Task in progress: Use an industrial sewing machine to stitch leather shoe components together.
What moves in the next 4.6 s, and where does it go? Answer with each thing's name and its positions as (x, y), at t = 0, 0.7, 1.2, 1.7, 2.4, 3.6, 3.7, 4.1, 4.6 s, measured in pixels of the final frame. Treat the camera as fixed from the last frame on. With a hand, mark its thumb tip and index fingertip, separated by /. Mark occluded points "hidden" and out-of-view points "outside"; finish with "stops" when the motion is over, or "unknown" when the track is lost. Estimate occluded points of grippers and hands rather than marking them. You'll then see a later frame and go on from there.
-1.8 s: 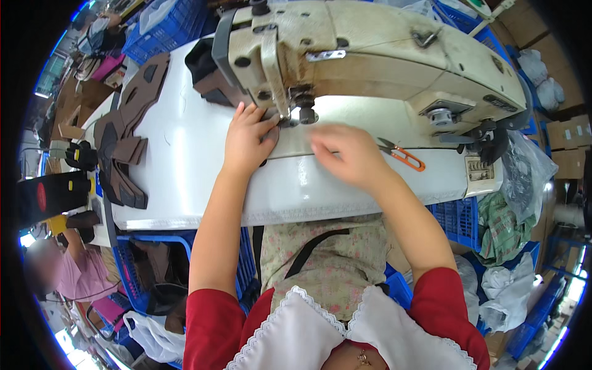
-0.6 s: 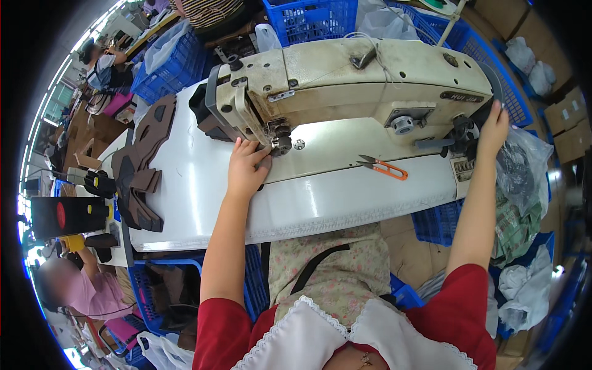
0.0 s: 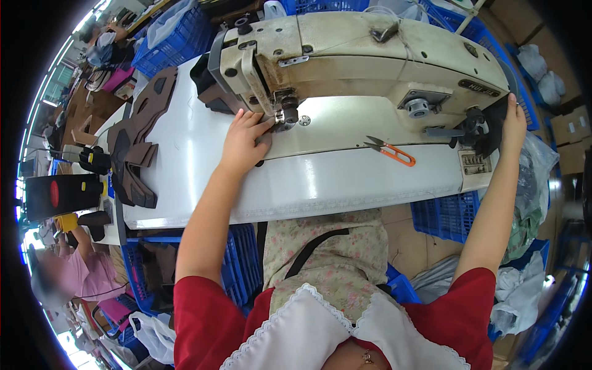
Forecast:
brown leather shoe upper with black lining: (216, 92) (213, 101) (213, 130) (218, 124) (214, 124) (188, 133) (186, 131) (156, 149) (177, 206)
orange thread snips: (391, 152) (389, 150) (331, 169) (307, 158) (268, 140) (280, 161) (285, 170) (292, 184) (259, 206)
left hand: (264, 137)/(270, 121) (258, 125)/(263, 115) (255, 143)/(253, 119) (274, 138)/(265, 118) (251, 142)/(254, 121) (225, 155)/(224, 124) (221, 145)/(217, 116) (118, 176)/(116, 162) (123, 250)/(115, 222)
right hand: (511, 94)/(505, 105) (394, 158)/(393, 144) (318, 170)/(315, 166) (240, 128)/(257, 95) (272, 150)/(267, 135) (282, 164)/(280, 141) (287, 176)/(285, 150) (286, 194)/(284, 161) (254, 216)/(249, 189)

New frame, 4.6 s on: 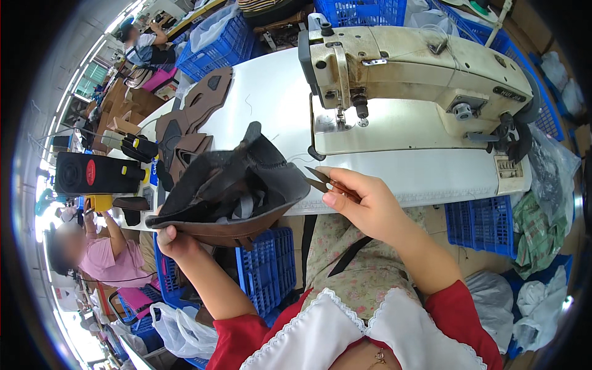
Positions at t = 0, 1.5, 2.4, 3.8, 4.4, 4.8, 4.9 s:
brown leather shoe upper with black lining: (233, 192) (241, 217) (172, 281) hidden hidden hidden hidden
orange thread snips: (333, 187) (331, 203) (361, 228) (452, 139) stops
brown leather shoe upper with black lining: hidden hidden hidden (431, 344) (391, 326) (398, 327) (402, 332)
left hand: (168, 230)/(163, 201) (176, 255)/(179, 233) (165, 276)/(158, 273) (391, 186)/(421, 169) (377, 161)/(414, 150) (379, 163)/(415, 153) (381, 165)/(416, 156)
right hand: (325, 198)/(320, 174) (326, 216)/(319, 197) (363, 246)/(347, 229) (465, 255)/(470, 252) (394, 338)/(396, 339) (399, 341)/(398, 343) (402, 346)/(402, 348)

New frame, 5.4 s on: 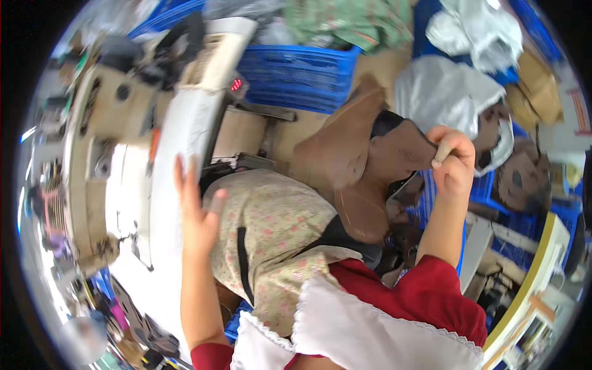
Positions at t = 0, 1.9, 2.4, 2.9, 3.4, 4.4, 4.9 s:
brown leather shoe upper with black lining: (370, 162) (206, 291) (203, 271) (198, 245) (201, 245) (199, 245) (192, 245)
dark grey curved strip: hidden hidden hidden hidden (219, 24) outside (171, 66)
left hand: (220, 193)/(191, 160) (193, 275)/(193, 238) (179, 271)/(185, 238) (161, 255)/(167, 235) (170, 252)/(175, 238) (172, 250)/(173, 236) (165, 252)/(166, 237)
right hand: (430, 162)/(433, 156) (226, 239)/(222, 231) (228, 242)/(225, 236) (230, 191)/(231, 199) (204, 17)/(216, 6) outside (181, 83)/(179, 70)

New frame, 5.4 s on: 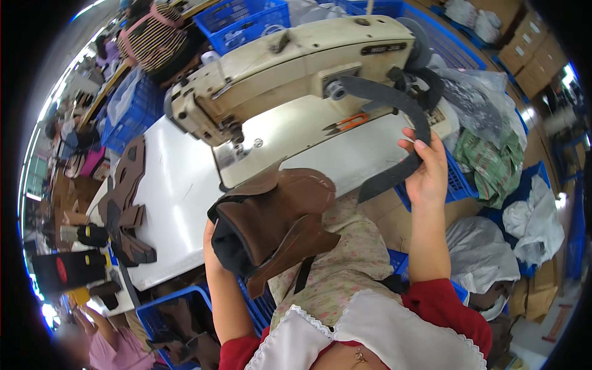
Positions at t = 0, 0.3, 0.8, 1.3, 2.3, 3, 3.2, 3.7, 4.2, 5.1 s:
brown leather shoe upper with black lining: (273, 227) (259, 216) (237, 247) (239, 226) (239, 215) stops
dark grey curved strip: (418, 118) (375, 147) (271, 226) (296, 249) (292, 172) (282, 217) (284, 227) (282, 230) (280, 235) (279, 237)
left hand: (228, 217)/(233, 202) (207, 228)/(204, 205) (198, 237)/(225, 211) (224, 207)/(221, 184) (235, 185)/(220, 185) (229, 183)/(221, 181) (230, 181)/(222, 182) (224, 181)/(224, 183) (232, 177)/(227, 172) (240, 205)/(223, 175)
right hand: (418, 143)/(418, 124) (378, 168)/(371, 147) (281, 248)/(274, 231) (274, 213)/(273, 212) (286, 191)/(281, 173) (262, 193)/(257, 175) (260, 199)/(245, 180) (267, 189)/(250, 178) (266, 191)/(252, 178) (260, 195)/(252, 180)

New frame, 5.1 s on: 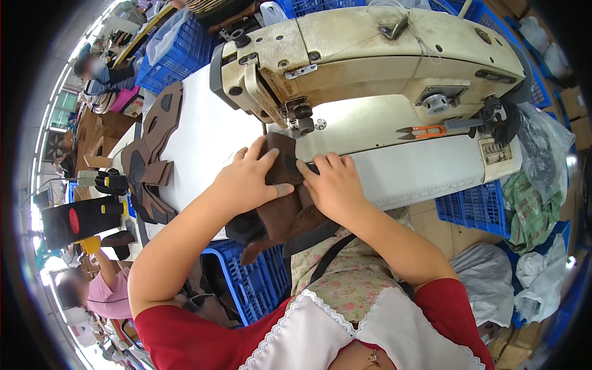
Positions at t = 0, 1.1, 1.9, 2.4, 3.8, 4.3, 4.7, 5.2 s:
brown leather shoe upper with black lining: (279, 199) (284, 190) (289, 189) (286, 186) (292, 184) stops
dark grey curved strip: (319, 233) (344, 218) (357, 199) (354, 182) stops
left hand: (285, 190)/(271, 149) (284, 162)/(276, 129) (293, 152)/(266, 142) (291, 141)/(267, 137) stops
right hand: (310, 182)/(303, 163) (327, 173)/(319, 157) (322, 163)/(320, 150) (318, 152)/(321, 136) (306, 141)/(320, 132) stops

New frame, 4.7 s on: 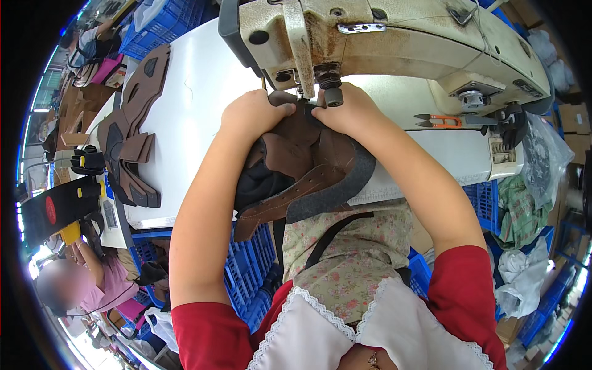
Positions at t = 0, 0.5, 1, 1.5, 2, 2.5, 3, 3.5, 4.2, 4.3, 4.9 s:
dark grey curved strip: (364, 166) (364, 167) (365, 157) (367, 152) stops
left hand: (292, 111)/(266, 111) (291, 110)/(266, 109) (291, 101)/(274, 99) (292, 100)/(278, 98) (292, 99)/(269, 98) (292, 99)/(269, 98) (293, 98)/(275, 97) (294, 99)/(273, 99) (294, 100)/(271, 100) stops
right hand: (314, 113)/(325, 108) (317, 114)/(324, 105) (309, 99)/(314, 92) (309, 101)/(310, 85) (309, 102)/(313, 87) (311, 103)/(310, 85) (309, 102)/(306, 85) (314, 103)/(315, 89) (313, 103)/(313, 89) stops

